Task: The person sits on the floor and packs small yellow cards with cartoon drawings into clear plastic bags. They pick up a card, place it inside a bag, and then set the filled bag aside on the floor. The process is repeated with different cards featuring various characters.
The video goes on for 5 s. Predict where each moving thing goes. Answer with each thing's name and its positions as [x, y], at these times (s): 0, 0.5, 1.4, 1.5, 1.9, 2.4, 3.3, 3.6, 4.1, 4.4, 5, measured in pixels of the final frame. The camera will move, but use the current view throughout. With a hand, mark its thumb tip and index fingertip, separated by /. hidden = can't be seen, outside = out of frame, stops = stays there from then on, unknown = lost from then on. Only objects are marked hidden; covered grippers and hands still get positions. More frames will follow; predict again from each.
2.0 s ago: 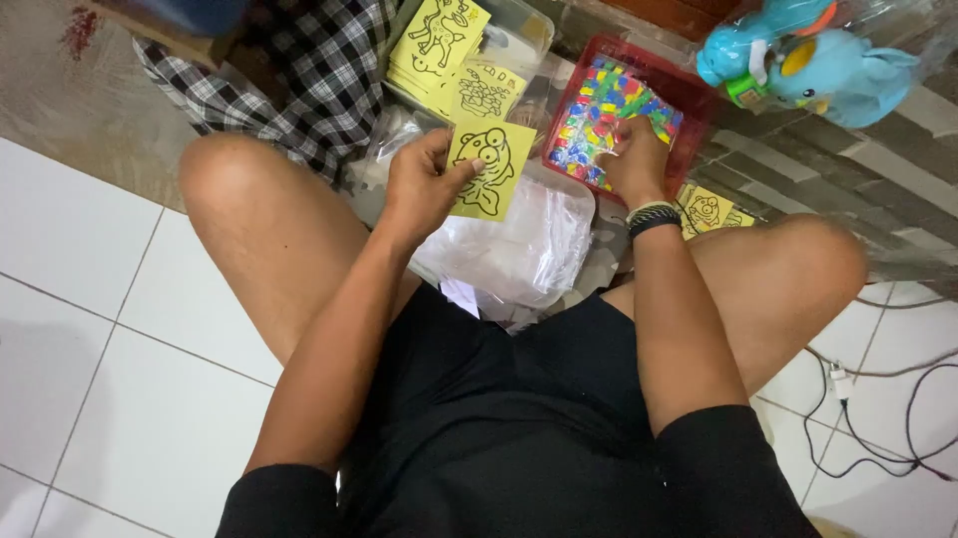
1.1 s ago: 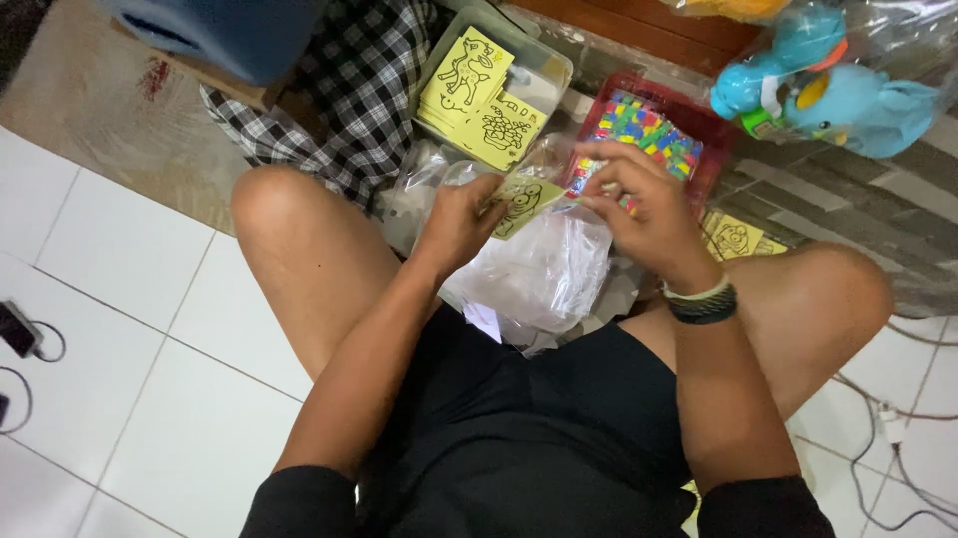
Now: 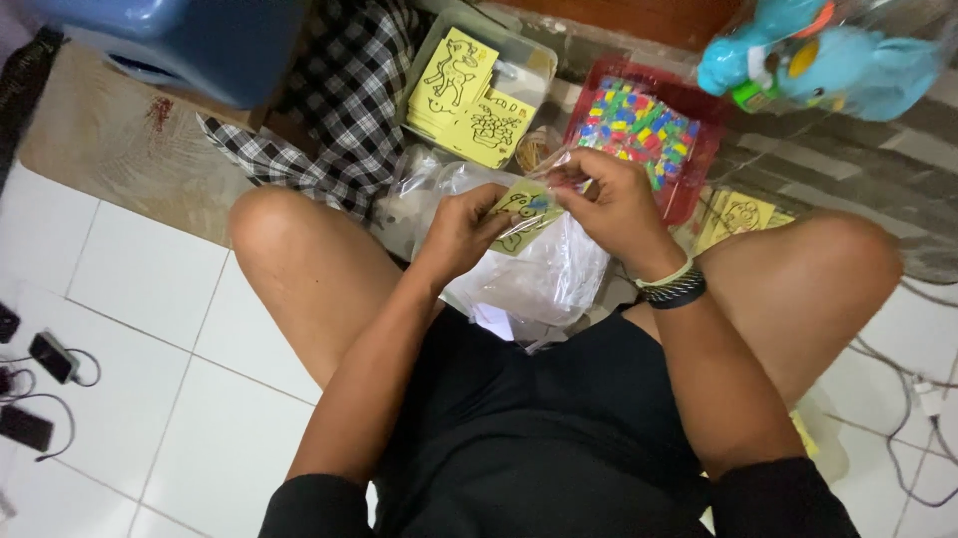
yellow fish card in a clear bag: [522, 217] [530, 197] [507, 206] [508, 202] [515, 198] [520, 202] [461, 151] [462, 159] stops
strip of small colored packets: [540, 200] [536, 177] [525, 217] [524, 214] [528, 211] [533, 215] [484, 157] [485, 169] [485, 171] stops
left hand: [513, 221]/[517, 206] [527, 206]/[526, 193] [506, 204]/[504, 186] [506, 200]/[505, 182] [506, 199]/[504, 181] [511, 204]/[511, 186] [453, 163]/[446, 145] [456, 171]/[450, 155] [453, 172]/[448, 156] [456, 172]/[451, 156] [464, 175]/[459, 162]
right hand: [552, 192]/[551, 174] [541, 158]/[539, 152] [530, 174]/[543, 145] [534, 171]/[547, 142] [539, 164]/[548, 135] [546, 168]/[557, 136] [556, 147]/[559, 140] [520, 178]/[517, 163] [528, 176]/[523, 172] [526, 181]/[519, 168] [531, 161]/[529, 152]

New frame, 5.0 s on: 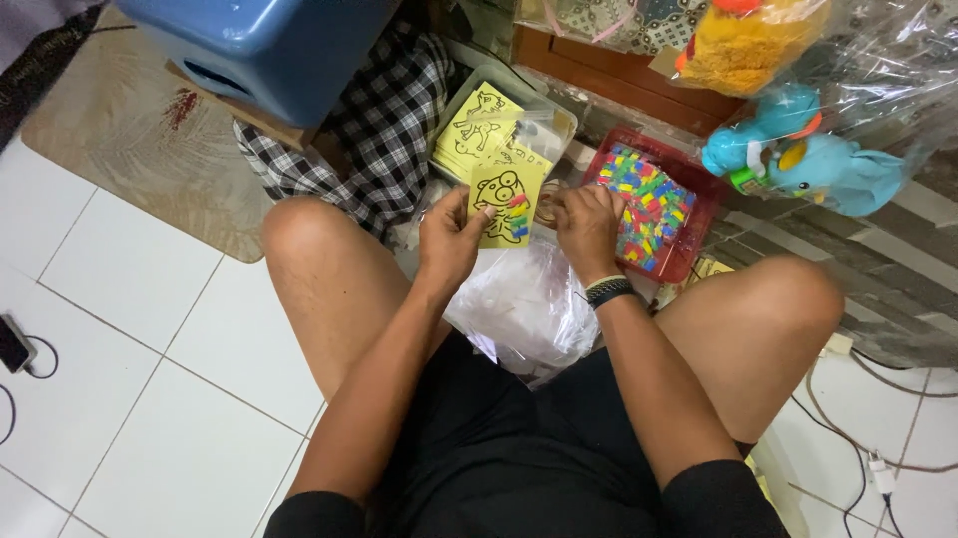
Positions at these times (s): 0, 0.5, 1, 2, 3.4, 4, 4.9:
yellow fish card in a clear bag: [501, 205] [504, 202] [505, 202] [514, 206] [540, 231] [535, 243] [523, 236]
strip of small colored packets: [518, 217] [519, 214] [520, 215] [522, 220] [550, 245] [541, 259] [519, 257]
thin wooden stick: hidden hidden [557, 204] [604, 179] [593, 178] hidden hidden
left hand: [499, 213]/[495, 200] [501, 210]/[496, 198] [495, 210]/[494, 197] [497, 214]/[496, 198] [523, 235]/[528, 220] [522, 210]/[526, 213] [517, 218]/[524, 198]
right hand: [553, 208]/[553, 199] [556, 209]/[551, 202] [574, 219]/[563, 210] [612, 191]/[620, 171] [592, 192]/[638, 143] [561, 206]/[558, 228] [560, 216]/[560, 199]

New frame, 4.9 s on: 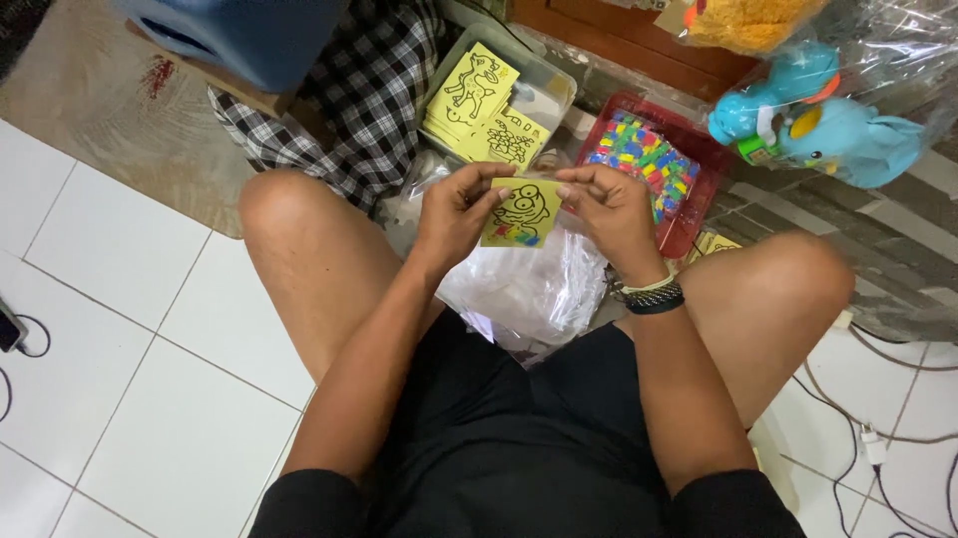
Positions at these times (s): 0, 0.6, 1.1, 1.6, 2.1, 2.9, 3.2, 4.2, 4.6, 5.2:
yellow fish card in a clear bag: [521, 212] [535, 218] [530, 198] [548, 185] [898, 341] hidden hidden hidden hidden hidden
strip of small colored packets: [516, 235] [535, 247] [530, 228] [558, 220] hidden hidden hidden hidden hidden hidden
small clear plastic bag: hidden hidden hidden hidden hidden hidden hidden [514, 228] [528, 210] [516, 177]
left hand: [514, 192]/[522, 171] [508, 202]/[506, 195] [500, 186]/[493, 181] [503, 191]/[497, 181] [487, 176]/[490, 167] [506, 221]/[505, 208] [505, 228]/[502, 211] [494, 194]/[492, 178] [526, 209]/[519, 191] [510, 180]/[451, 117]
right hand: [561, 190]/[560, 172] [572, 179]/[572, 172] [566, 186]/[574, 178] [587, 172]/[598, 158] [956, 368]/outside [662, 407]/[663, 417] [824, 363]/[836, 353] [534, 231]/[529, 234] [548, 207]/[541, 205] [577, 198]/[572, 197]

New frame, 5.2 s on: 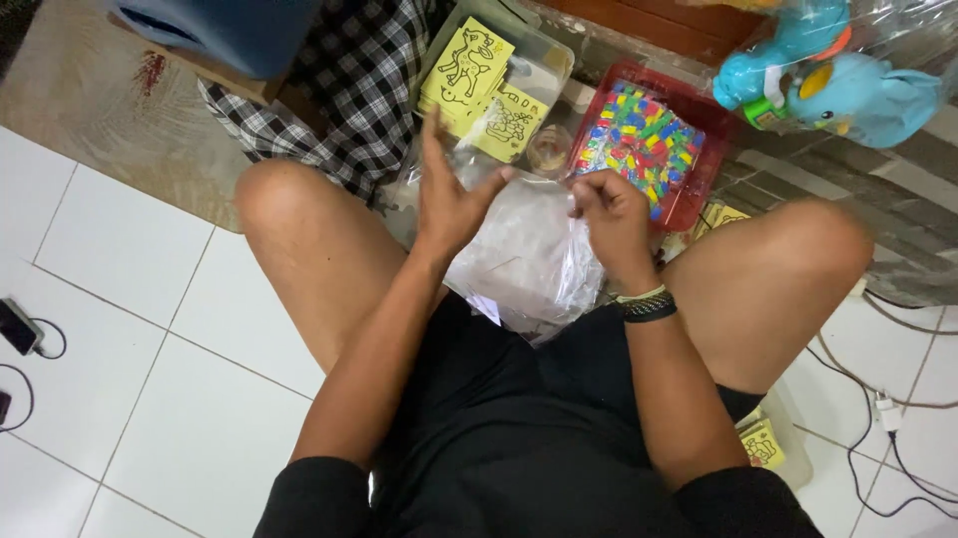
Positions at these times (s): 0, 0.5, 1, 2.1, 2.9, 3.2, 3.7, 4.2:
small clear plastic bag: [516, 172] [528, 193] [532, 190] [444, 134] [423, 117] [420, 115] [450, 131] [503, 220]
yellow flower card: [507, 123] [507, 123] [507, 123] [507, 123] [491, 122] [488, 130] [586, 126] [603, 150]
left hand: [510, 176]/[446, 114] [524, 199]/[525, 198] [517, 197]/[517, 196] [442, 143]/[439, 129] [437, 144]/[434, 133] [436, 143]/[431, 130] [468, 158]/[463, 147] [524, 219]/[526, 205]
right hand: [579, 190]/[574, 189] [548, 199]/[560, 167] [558, 190]/[571, 169] [515, 185]/[510, 159] [510, 152]/[505, 153] [522, 130]/[516, 126] [630, 128]/[636, 115] [653, 112]/[655, 124]

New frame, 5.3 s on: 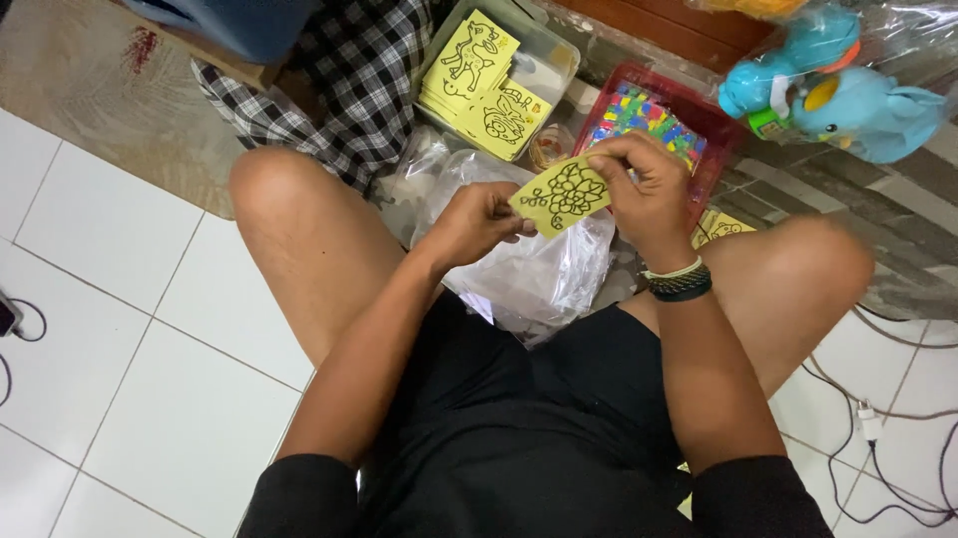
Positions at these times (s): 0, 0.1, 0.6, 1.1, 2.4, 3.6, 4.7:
small clear plastic bag: [506, 245] [506, 243] [512, 237] [513, 236] [522, 214] [524, 206] [503, 188]
yellow flower card: [564, 193] [575, 187] [592, 183] [586, 189] [521, 219] [528, 212] [498, 194]
left hand: [529, 223]/[534, 209] [529, 221]/[534, 206] [529, 211]/[534, 201] [531, 206]/[538, 195] [527, 192]/[524, 187] [524, 207]/[521, 196] [503, 189]/[494, 175]
right hand: [593, 152]/[592, 155] [599, 149]/[597, 151] [617, 141]/[615, 147] [617, 144]/[607, 147] [545, 198]/[555, 160] [582, 177]/[580, 155] [649, 125]/[643, 97]

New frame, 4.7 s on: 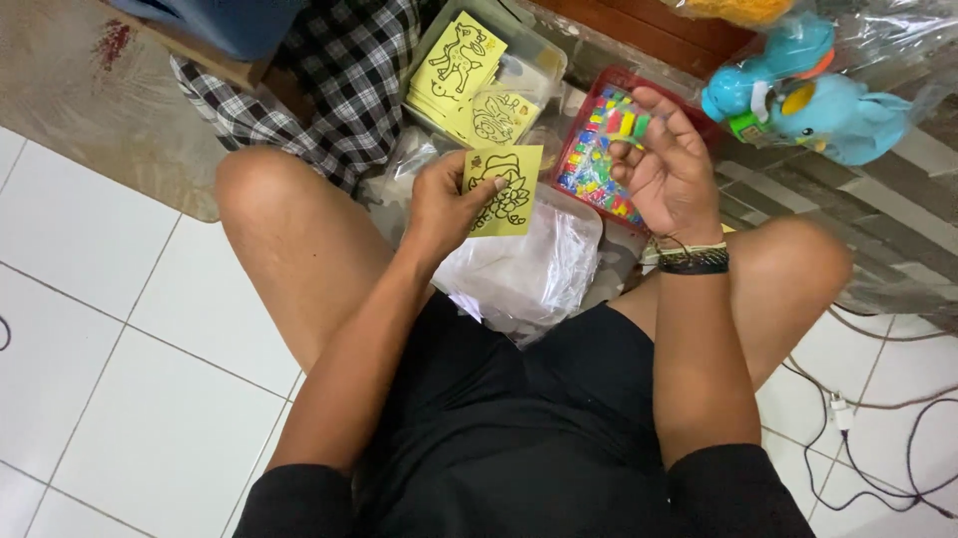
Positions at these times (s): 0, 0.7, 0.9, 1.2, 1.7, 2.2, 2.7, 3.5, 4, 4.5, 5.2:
small clear plastic bag: [501, 185] [527, 209] [529, 214] [528, 212] [529, 212] [486, 151] [490, 157] [501, 168] [527, 183] [526, 194] [523, 192]
yellow flower card: [500, 191] [524, 213] [525, 218] [526, 216] [527, 216] [484, 158] [489, 164] [499, 174] [521, 190] [523, 200] [520, 198]
strip of small colored packets: [629, 126] [575, 184] [569, 180] [558, 174] [540, 191] [511, 170] [514, 177] [511, 188] [525, 201] [535, 216] [535, 212]
thin wooden stick: hidden hidden hidden hidden hidden hidden hidden [610, 106] [592, 143] [553, 168] hidden
left hand: [502, 186]/[492, 172] [521, 212]/[519, 198] [526, 216]/[524, 204] [531, 210]/[524, 205] [534, 212]/[529, 202] [480, 154]/[476, 137] [483, 160]/[481, 154] [489, 174]/[488, 157] [508, 195]/[509, 169] [516, 201]/[518, 181] [521, 199]/[518, 173]
right hand: [647, 123]/[640, 96] [568, 182]/[567, 168] [559, 188]/[562, 168] [565, 170]/[569, 157] [555, 181]/[555, 167] [547, 176]/[549, 156] [541, 175]/[539, 164] [640, 111]/[637, 113] [620, 141]/[621, 134] [554, 174]/[557, 173] [561, 164]/[557, 167]

